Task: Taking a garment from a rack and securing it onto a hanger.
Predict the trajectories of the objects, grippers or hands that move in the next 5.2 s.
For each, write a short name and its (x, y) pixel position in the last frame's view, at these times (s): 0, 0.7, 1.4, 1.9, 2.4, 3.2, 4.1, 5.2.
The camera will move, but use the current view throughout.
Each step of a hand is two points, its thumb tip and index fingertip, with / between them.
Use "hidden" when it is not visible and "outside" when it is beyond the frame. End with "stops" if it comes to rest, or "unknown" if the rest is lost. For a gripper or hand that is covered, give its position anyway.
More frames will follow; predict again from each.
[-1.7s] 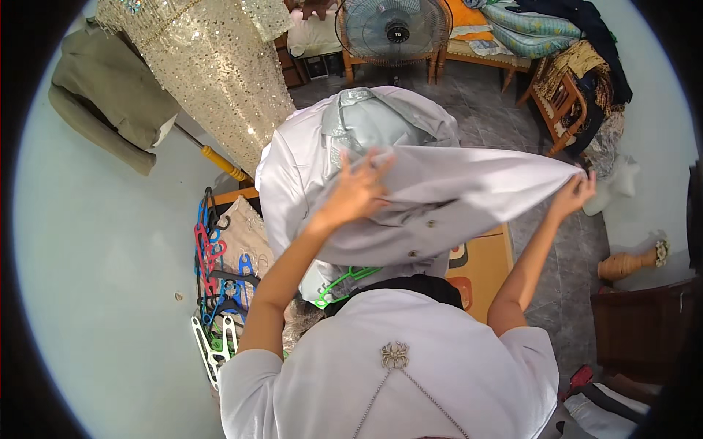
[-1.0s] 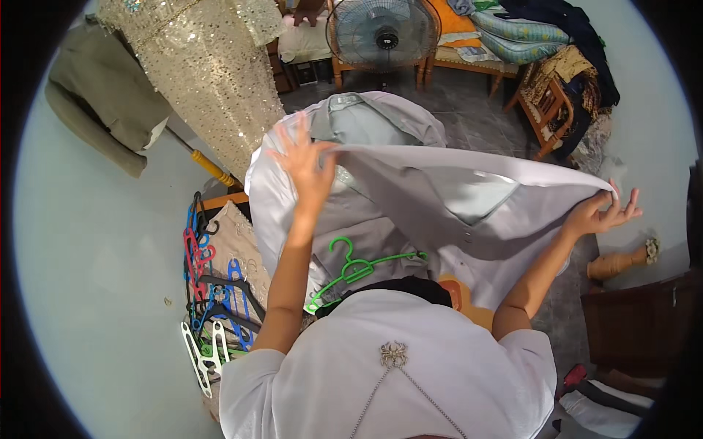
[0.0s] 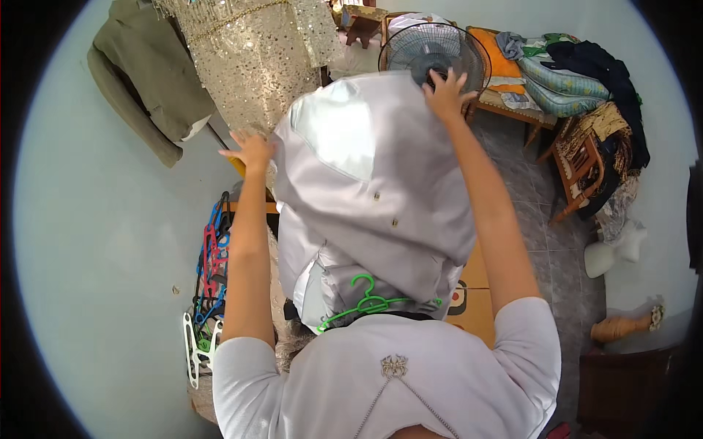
light gray satin vest: (379, 176) (360, 217) (372, 184) (386, 209) (386, 211) (358, 240) (371, 200) (374, 202)
left hand: (272, 145)/(262, 141) (294, 228)/(281, 216) (293, 116)/(290, 101) (361, 191)/(357, 175) (339, 250)/(345, 244) (257, 207)/(257, 203) (299, 122)/(303, 117) (389, 291)/(376, 251)
right hand: (427, 83)/(429, 73) (392, 208)/(400, 176) (416, 104)/(425, 94) (426, 239)/(435, 218) (402, 296)/(407, 270) (428, 246)/(456, 210) (441, 131)/(438, 124) (429, 257)/(428, 231)

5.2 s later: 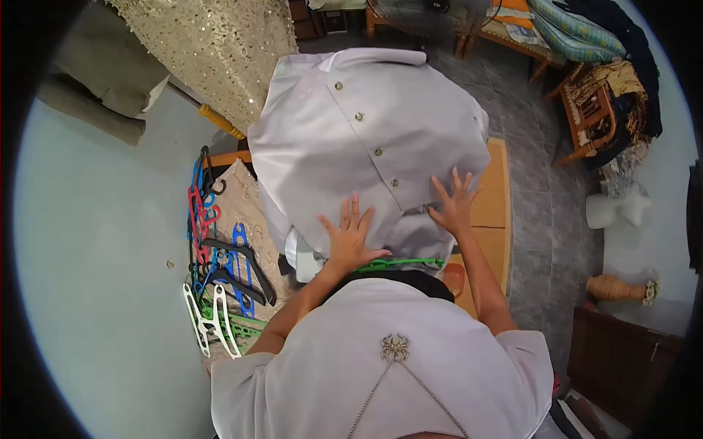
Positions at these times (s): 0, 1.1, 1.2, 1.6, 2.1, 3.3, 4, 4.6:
light gray satin vest: (368, 148) (364, 144) (366, 139) (360, 143) (362, 193) (350, 169) stops
left hand: (388, 251)/(372, 206) (365, 229)/(361, 205) (367, 224)/(359, 198) (320, 218)/(325, 200) (293, 285)/(302, 272) (339, 179)/(332, 175) (339, 175)/(333, 173) (342, 175)/(336, 173)
right hand: (431, 209)/(431, 181) (437, 180)/(428, 163) (440, 171)/(433, 155) (457, 161)/(453, 153) (421, 278)/(419, 274) (348, 184)/(344, 173) (347, 182)/(349, 179) (345, 173)/(353, 169)

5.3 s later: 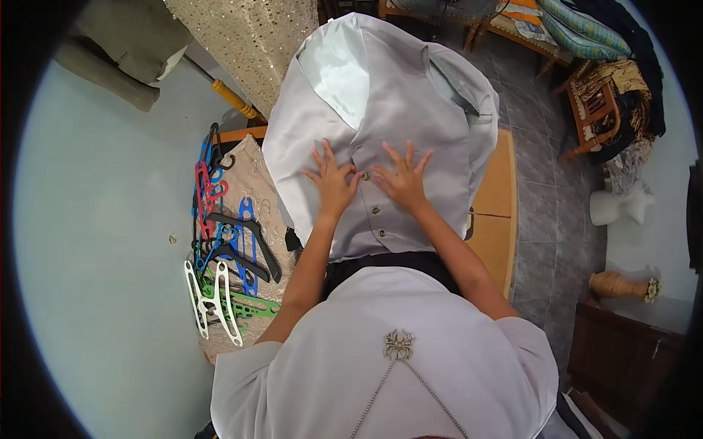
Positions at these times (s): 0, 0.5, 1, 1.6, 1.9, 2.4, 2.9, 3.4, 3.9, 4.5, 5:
left hand: (360, 176)/(352, 173) (359, 175)/(353, 174) (364, 171)/(361, 171) (365, 198)/(355, 189) (367, 206)/(360, 205) (373, 208)/(368, 207) (378, 203)/(375, 202) (380, 219)/(371, 214) (380, 211)/(375, 211) (382, 210)/(375, 208) (383, 208)/(380, 208)
right hand: (376, 178)/(374, 168) (365, 180)/(370, 175) (369, 175)/(375, 175) (380, 213)/(383, 203) (378, 215)/(377, 210) (381, 215)/(380, 210) (382, 205)/(389, 202) (396, 195)/(391, 188) (387, 227)/(391, 218) (390, 215)/(392, 209) (387, 212)/(393, 207)

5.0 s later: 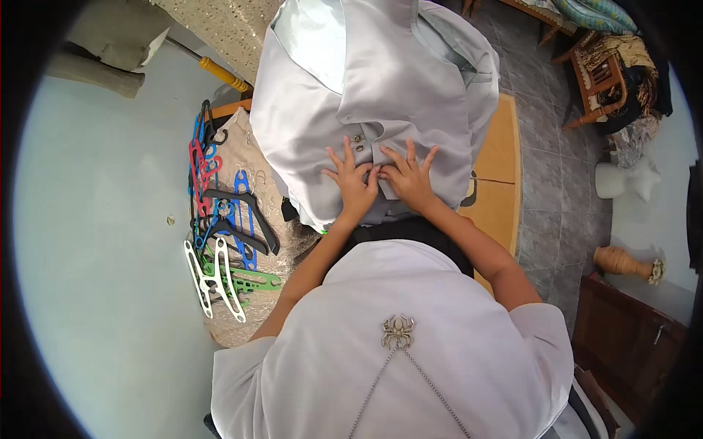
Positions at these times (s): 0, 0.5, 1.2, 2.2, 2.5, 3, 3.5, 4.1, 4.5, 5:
light gray satin vest: (371, 108) (370, 107) (376, 120) (375, 152) (364, 94) (315, 133) (331, 149) (338, 134) (338, 138) (330, 143)
green plastic hanger: (325, 230) (325, 230) (325, 230) (325, 230) (325, 230) (325, 230) (325, 230) (325, 230) (393, 205) (395, 246)
gray trousers: hidden hidden hidden hidden hidden hidden (384, 185) (384, 185) (392, 212) (378, 211)
left hand: (377, 170)/(375, 170) (387, 171)/(385, 169) (309, 92)/(281, 70) (321, 123)/(311, 108) outside (126, 101)/(114, 90) (317, 157)/(323, 113) (287, 118)/(294, 87) (284, 115)/(289, 82) (259, 117)/(255, 103)
right hand: (382, 175)/(388, 170) (391, 164)/(387, 151) (499, 152)/(503, 146) (417, 66)/(417, 67) outside (431, 107)/(431, 92) (374, 108)/(372, 108) (378, 179)/(388, 168) (409, 169)/(417, 158) (419, 203)/(430, 202)

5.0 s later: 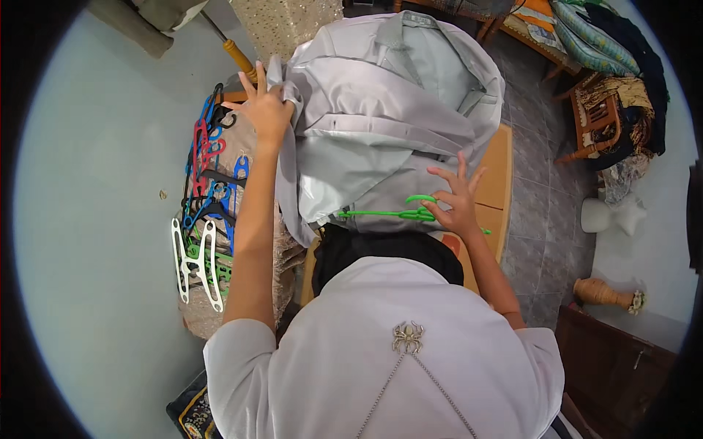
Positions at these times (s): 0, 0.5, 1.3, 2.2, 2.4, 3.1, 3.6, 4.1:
light gray satin vest: (346, 137) (269, 197) (265, 254) (302, 278) (310, 249) (282, 238) (263, 201) (250, 230)
green plastic hanger: (417, 214) (331, 285) (277, 373) (326, 360) (333, 335) (314, 223) (256, 224) (271, 206)
gray trousers: (390, 198) (302, 309) (271, 389) (327, 388) (337, 371) (341, 271) (313, 275) (307, 271)
left hand: (284, 100)/(283, 86) (257, 132)/(243, 110) (250, 163)/(244, 156) (323, 243)/(308, 217) (319, 193)/(317, 188) (259, 192)/(262, 190) (210, 202)/(210, 197) (219, 179)/(217, 179)
right hand: (424, 201)/(434, 202) (371, 212)/(379, 219) (309, 291)/(321, 295) (356, 262)/(359, 262) (352, 253)/(358, 254) (384, 198)/(372, 176) (363, 162)/(357, 151) (410, 154)/(418, 157)

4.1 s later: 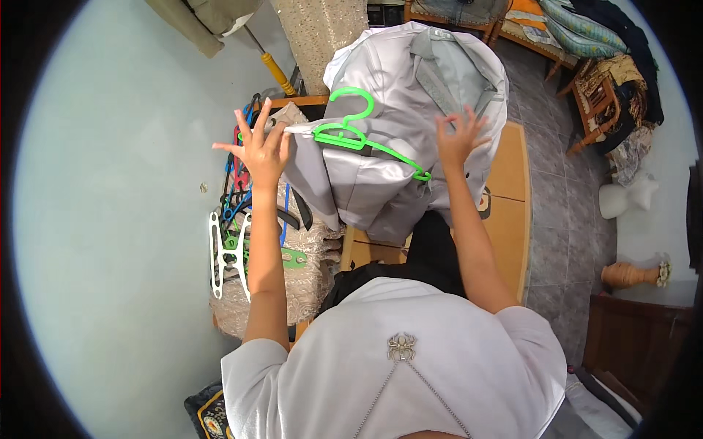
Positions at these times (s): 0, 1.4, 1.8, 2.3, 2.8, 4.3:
light gray satin vest: (310, 176) (312, 169) (303, 175) (309, 167) (302, 162) (364, 133)
green plastic hanger: (339, 135) (332, 141) (306, 129) (314, 97) (311, 94) (442, 83)
gray trousers: (368, 192) (365, 184) (352, 182) (353, 162) (345, 162) (420, 169)
left hand: (286, 130)/(285, 128) (269, 140)/(273, 138) (252, 139)/(253, 138) (265, 111)/(264, 108) (256, 106)/(256, 102) (372, 80)/(371, 84)
right hand: (438, 119)/(445, 121) (353, 125)/(394, 103) (415, 120)/(407, 98) (440, 140)/(440, 138) (382, 184)/(387, 166) (458, 31)/(475, 30)

